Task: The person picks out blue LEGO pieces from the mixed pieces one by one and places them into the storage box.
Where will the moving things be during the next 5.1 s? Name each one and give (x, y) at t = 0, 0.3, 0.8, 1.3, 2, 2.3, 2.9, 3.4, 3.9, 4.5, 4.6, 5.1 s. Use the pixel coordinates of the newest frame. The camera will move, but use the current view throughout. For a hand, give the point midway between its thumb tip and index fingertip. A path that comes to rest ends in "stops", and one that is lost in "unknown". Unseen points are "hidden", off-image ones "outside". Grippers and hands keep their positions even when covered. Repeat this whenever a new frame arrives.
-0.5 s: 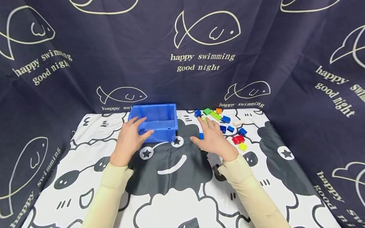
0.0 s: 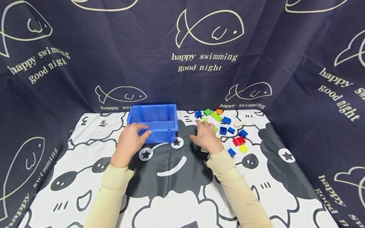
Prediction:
blue LEGO brick: hidden hidden hidden hidden (199, 131) (199, 128) (193, 116) (176, 113) (163, 118) hidden hidden hidden
right hand: (197, 128) (200, 133) (201, 137) (202, 140) (201, 133) (200, 127) (195, 114) (177, 111) (164, 117) (161, 120) (161, 120) (166, 114)

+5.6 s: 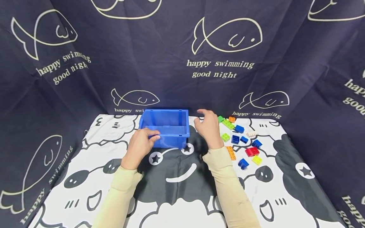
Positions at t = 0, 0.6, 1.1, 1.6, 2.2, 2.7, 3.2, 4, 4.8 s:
blue LEGO brick: hidden hidden hidden hidden hidden hidden hidden (198, 111) (178, 113)
right hand: (201, 115) (206, 117) (209, 122) (208, 122) (209, 120) (209, 123) (210, 123) (200, 111) (178, 113)

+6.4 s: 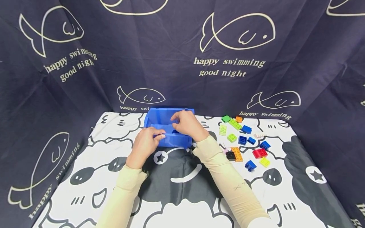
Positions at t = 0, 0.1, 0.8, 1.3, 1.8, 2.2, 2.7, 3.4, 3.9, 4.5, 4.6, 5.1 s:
blue LEGO brick: (242, 140) (242, 140) (242, 140) (242, 140) (242, 140) (242, 140) (242, 140) hidden hidden (244, 128) (244, 126) (240, 120)
right hand: (175, 123) (176, 123) (180, 118) (202, 115) (233, 118) (244, 122) (244, 133) (243, 143) (243, 143) (244, 130) (245, 127) (241, 120)

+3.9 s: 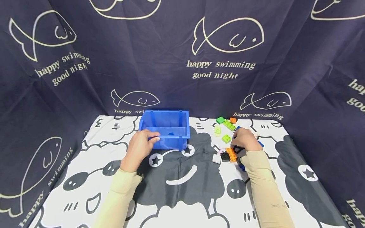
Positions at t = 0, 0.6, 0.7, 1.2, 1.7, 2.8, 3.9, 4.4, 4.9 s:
blue LEGO brick: hidden (237, 129) (237, 127) (232, 120) (221, 114) (189, 113) (177, 120) (177, 121) (178, 124)
right hand: (237, 144) (238, 131) (238, 128) (234, 121) (222, 113) (190, 113) (177, 120) stops

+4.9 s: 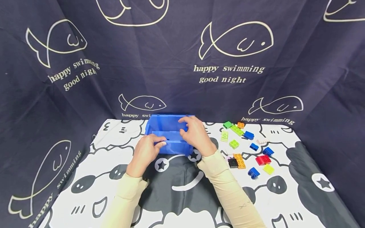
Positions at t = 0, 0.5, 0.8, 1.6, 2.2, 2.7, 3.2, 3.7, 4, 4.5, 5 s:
right hand: (184, 126) (186, 124) (190, 121) (210, 118) (230, 118) (248, 117) (251, 124) (248, 133) (248, 136) (250, 137) (251, 137)

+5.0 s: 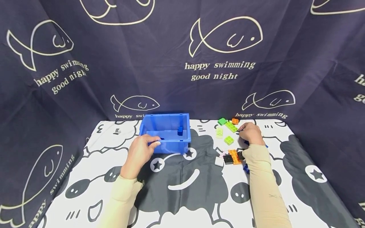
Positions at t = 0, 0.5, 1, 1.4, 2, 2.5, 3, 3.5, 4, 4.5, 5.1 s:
blue LEGO brick: (242, 128) (243, 126) (244, 117) (238, 113) (214, 111) (196, 108) (181, 113) (177, 121) (175, 125) (176, 135) (176, 135)
right hand: (245, 133) (246, 128) (246, 116) (240, 111) (216, 109) (197, 107) (182, 112) (179, 122) (178, 124) (178, 125) (181, 123)

